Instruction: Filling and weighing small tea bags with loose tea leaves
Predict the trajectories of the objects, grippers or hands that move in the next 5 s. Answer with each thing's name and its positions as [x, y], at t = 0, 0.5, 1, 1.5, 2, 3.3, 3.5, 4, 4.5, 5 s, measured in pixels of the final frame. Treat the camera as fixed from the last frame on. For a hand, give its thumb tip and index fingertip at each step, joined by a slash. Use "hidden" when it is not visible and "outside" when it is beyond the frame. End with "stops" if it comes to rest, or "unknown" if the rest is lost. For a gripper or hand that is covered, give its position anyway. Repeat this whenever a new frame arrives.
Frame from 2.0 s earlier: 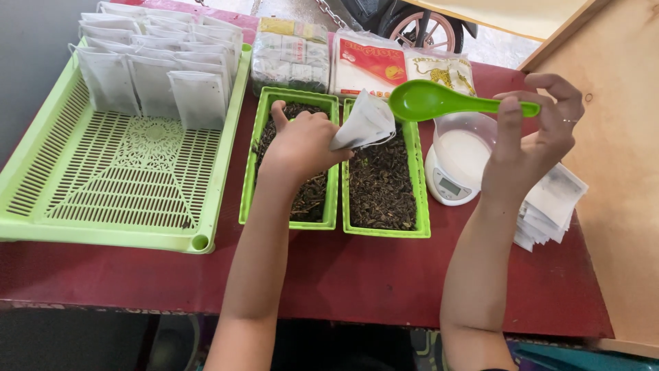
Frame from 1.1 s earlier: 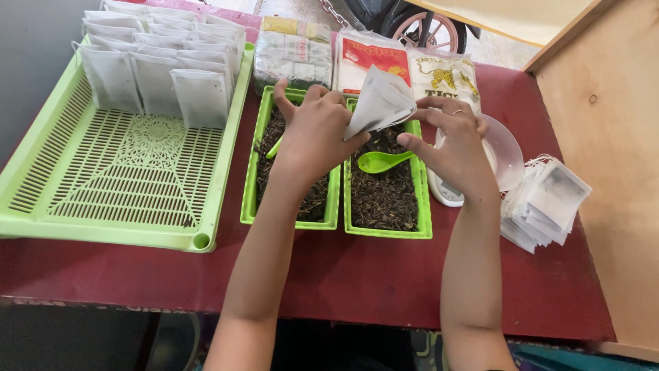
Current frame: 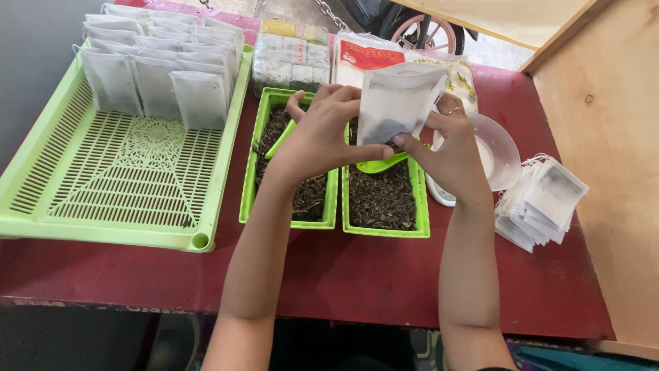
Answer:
white drawstring tea bag: [396, 105] [414, 98] [411, 106] [409, 100] [403, 113] [396, 143] [405, 138] [383, 135] [391, 133] [381, 139]
left hand: [391, 153]/[378, 123] [382, 144]/[371, 139] [389, 146]/[381, 132] [388, 146]/[379, 132] [372, 143]/[367, 141] [380, 151]/[380, 148] [393, 152]/[389, 118] [379, 119]/[374, 115] [392, 129]/[383, 116] [381, 120]/[378, 122]
right hand: [392, 142]/[396, 123] [399, 141]/[402, 125] [397, 147]/[397, 135] [397, 149]/[394, 139] [399, 151]/[399, 136] [411, 131]/[413, 121] [408, 126]/[422, 122] [437, 111]/[400, 113] [394, 131]/[407, 125] [392, 132]/[404, 130]

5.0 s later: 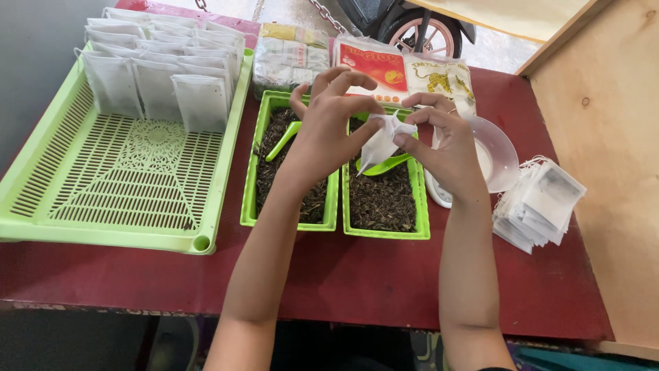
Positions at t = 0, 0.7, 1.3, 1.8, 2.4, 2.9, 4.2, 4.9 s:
green plastic spoon: [392, 162] [392, 162] [392, 162] [392, 162] [372, 155] [373, 156] [425, 128] [414, 120]
white drawstring tea bag: [382, 141] [382, 147] [387, 144] [371, 129] [368, 129] [369, 131] [362, 146] [362, 143]
left hand: [382, 123]/[379, 124] [398, 139]/[384, 136] [399, 180]/[389, 130] [359, 155]/[344, 135] [359, 152]/[341, 134] [358, 155]/[341, 135] [345, 169]/[328, 163] [350, 168]/[333, 168]
right hand: [393, 134]/[405, 132] [398, 131]/[403, 130] [410, 132]/[413, 125] [415, 140]/[413, 123] [403, 143]/[404, 135] [405, 146]/[403, 142] [465, 115]/[459, 119] [454, 114]/[448, 114]

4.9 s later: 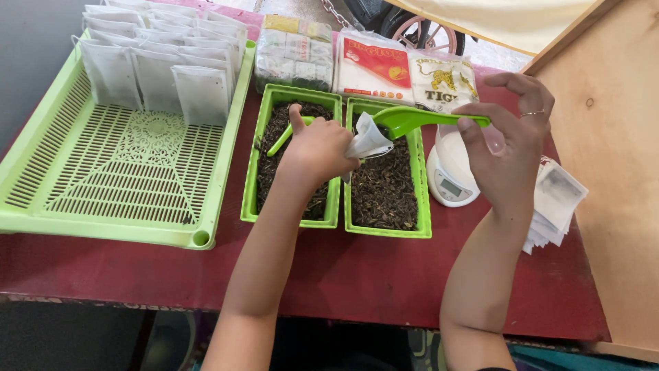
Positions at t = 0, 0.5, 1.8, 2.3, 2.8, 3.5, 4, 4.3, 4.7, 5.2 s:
green plastic spoon: [424, 117] [426, 117] [396, 162] stops
white drawstring tea bag: [366, 140] [366, 140] [389, 124] [392, 128] [399, 125] [407, 111] [404, 116] [393, 111] [392, 121] [385, 122]
left hand: [353, 165]/[336, 165] [355, 163]/[341, 160] [389, 148]/[365, 137] [371, 129]/[379, 115] [385, 156]/[375, 144] [385, 153]/[379, 139] [393, 146]/[378, 140] [384, 131]/[365, 129] [370, 126]/[372, 126] [361, 119]/[366, 123]
right hand: [463, 113]/[456, 112] [468, 112]/[461, 111] [397, 135]/[404, 127] [421, 119]/[425, 117] [432, 122]/[429, 112] [402, 135]/[401, 126] [390, 128]/[386, 121] [396, 124]/[393, 121] [386, 125]/[389, 109] [395, 122]/[396, 115]

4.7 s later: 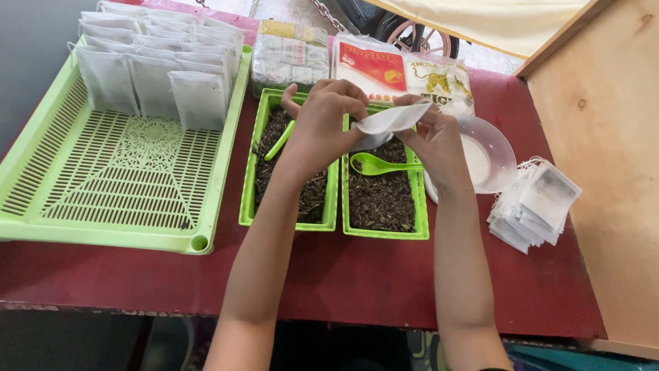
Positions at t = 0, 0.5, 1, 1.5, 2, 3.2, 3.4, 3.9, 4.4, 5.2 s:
white drawstring tea bag: [388, 124] [381, 125] [370, 121] [404, 111] [481, 115] [476, 128] [476, 128] [473, 130] [476, 127] [397, 82]
left hand: [367, 128]/[369, 129] [357, 122]/[363, 125] [345, 112]/[346, 113] [389, 99]/[388, 97] [464, 97]/[467, 100] [443, 95]/[441, 87] [447, 93]/[439, 88] [475, 102]/[456, 102] [469, 112]/[467, 108] [379, 70]/[378, 71]
right hand: [383, 128]/[385, 112] [391, 125]/[393, 118] [389, 123]/[397, 117] [431, 105]/[436, 104] [511, 114]/[514, 116] [542, 142]/[535, 139] [536, 141]/[527, 139] [503, 126]/[497, 129] [502, 130]/[506, 130] [424, 88]/[425, 89]

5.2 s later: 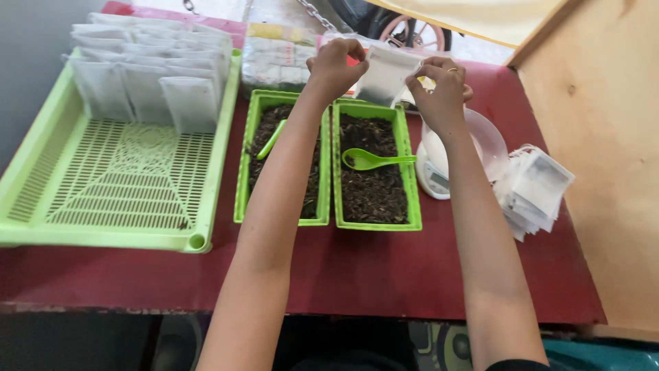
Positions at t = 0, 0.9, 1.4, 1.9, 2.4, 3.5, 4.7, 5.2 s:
white drawstring tea bag: [385, 75] [159, 103] [164, 103] [194, 104] [150, 103] stops
white drawstring tea bag: [542, 182] [542, 182] [542, 182] [542, 182] [542, 182] [525, 171] [381, 95] [351, 111]
left hand: [364, 63]/[363, 64] [107, 98]/[107, 99] [108, 105]/[96, 94] [143, 80]/[149, 80] [304, 79]/[308, 80] [512, 171]/[513, 161] [382, 75]/[385, 73] [343, 89]/[338, 81]
right hand: [409, 78]/[410, 80] [164, 105]/[165, 104] [164, 104]/[163, 89] [204, 92]/[206, 88] [338, 84]/[337, 85] [531, 171]/[535, 166] [402, 85]/[410, 48] [374, 95]/[375, 94]

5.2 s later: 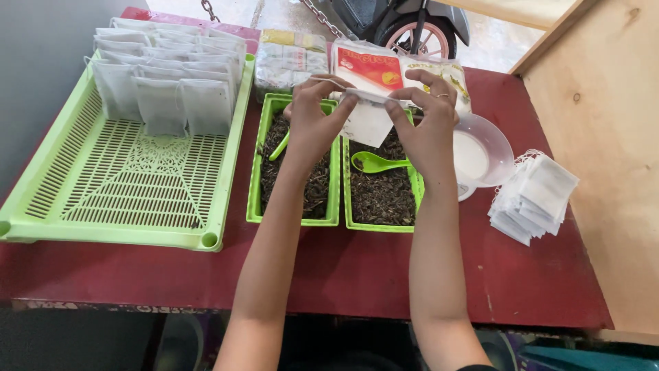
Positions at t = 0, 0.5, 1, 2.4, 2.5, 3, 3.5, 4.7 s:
white drawstring tea bag: [366, 116] [365, 132] [376, 136] [370, 135] [367, 135] [366, 127] [369, 107] [369, 125]
left hand: [358, 95]/[352, 88] [346, 116]/[346, 120] [357, 126]/[345, 113] [365, 117]/[364, 113] [367, 121]/[369, 117] [364, 112]/[362, 111] [359, 101]/[357, 101] [359, 152]/[354, 138]
right hand: [388, 101]/[389, 100] [385, 119]/[379, 110] [374, 123]/[389, 117] [381, 120]/[385, 111] [376, 124]/[375, 113] [388, 113]/[389, 107] [381, 119]/[386, 113] [385, 127]/[384, 88]

